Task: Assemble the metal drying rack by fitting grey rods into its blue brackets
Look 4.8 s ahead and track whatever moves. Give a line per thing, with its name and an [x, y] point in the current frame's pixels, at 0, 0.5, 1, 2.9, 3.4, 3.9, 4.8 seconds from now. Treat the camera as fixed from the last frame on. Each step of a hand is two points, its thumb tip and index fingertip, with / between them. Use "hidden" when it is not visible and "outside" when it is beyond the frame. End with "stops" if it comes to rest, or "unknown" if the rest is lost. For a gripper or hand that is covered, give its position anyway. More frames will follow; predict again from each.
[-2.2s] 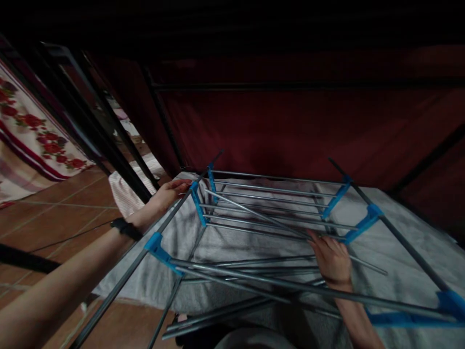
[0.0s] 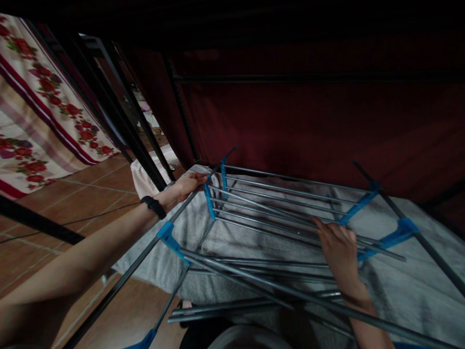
grey metal rod: [302, 222] [301, 220] [302, 221] [285, 208] [273, 201] [266, 198] [268, 198]
metal drying rack with blue brackets: [285, 231] [284, 230] [285, 230] [278, 237] [281, 231] [273, 227] [274, 224]
left hand: [212, 180]/[213, 180] [211, 180]/[213, 180] [213, 179]/[213, 180] [210, 179]/[211, 179] [298, 192]/[302, 189] [399, 237]/[393, 234] [399, 235]/[387, 235]
right hand: [317, 231]/[314, 218] [317, 231]/[313, 217] [318, 230]/[314, 217] [316, 220]/[312, 209] [317, 214]/[313, 204] [318, 214]/[311, 201] [388, 233]/[384, 226]

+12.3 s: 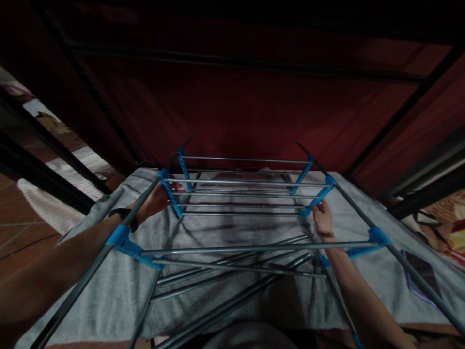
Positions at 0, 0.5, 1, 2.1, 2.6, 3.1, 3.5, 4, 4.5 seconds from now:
bunch of grey metal rods: [236, 274] [236, 274] [238, 285] [238, 279] [235, 271] [234, 271] [233, 269] [239, 272] [237, 269]
right hand: [312, 206]/[313, 199] [313, 225]/[314, 215] [262, 272]/[255, 256] [248, 288]/[233, 261] [243, 269]/[235, 258] [240, 282]/[231, 266] [265, 268]/[262, 262] [286, 246]/[287, 248] [299, 251]/[296, 251]

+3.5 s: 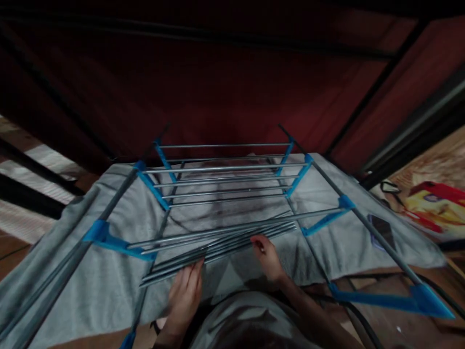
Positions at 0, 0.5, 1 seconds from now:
left hand: [199, 273]/[204, 259] [237, 240]/[248, 228] [230, 245]/[245, 234]
right hand: [254, 246]/[251, 241] [272, 224]/[273, 226] [283, 227]/[281, 227]

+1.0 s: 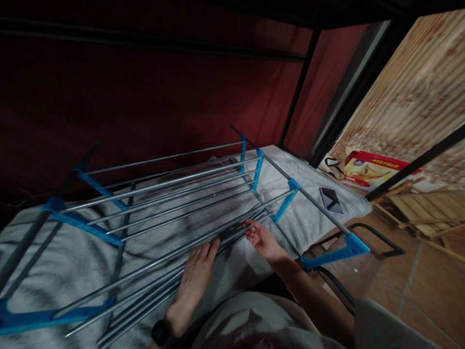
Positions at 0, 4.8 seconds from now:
bunch of grey metal rods: [190, 269] [219, 259]
left hand: [203, 260]/[218, 242] [113, 333]/[109, 326]
right hand: [251, 223]/[250, 223] [97, 321]/[101, 323]

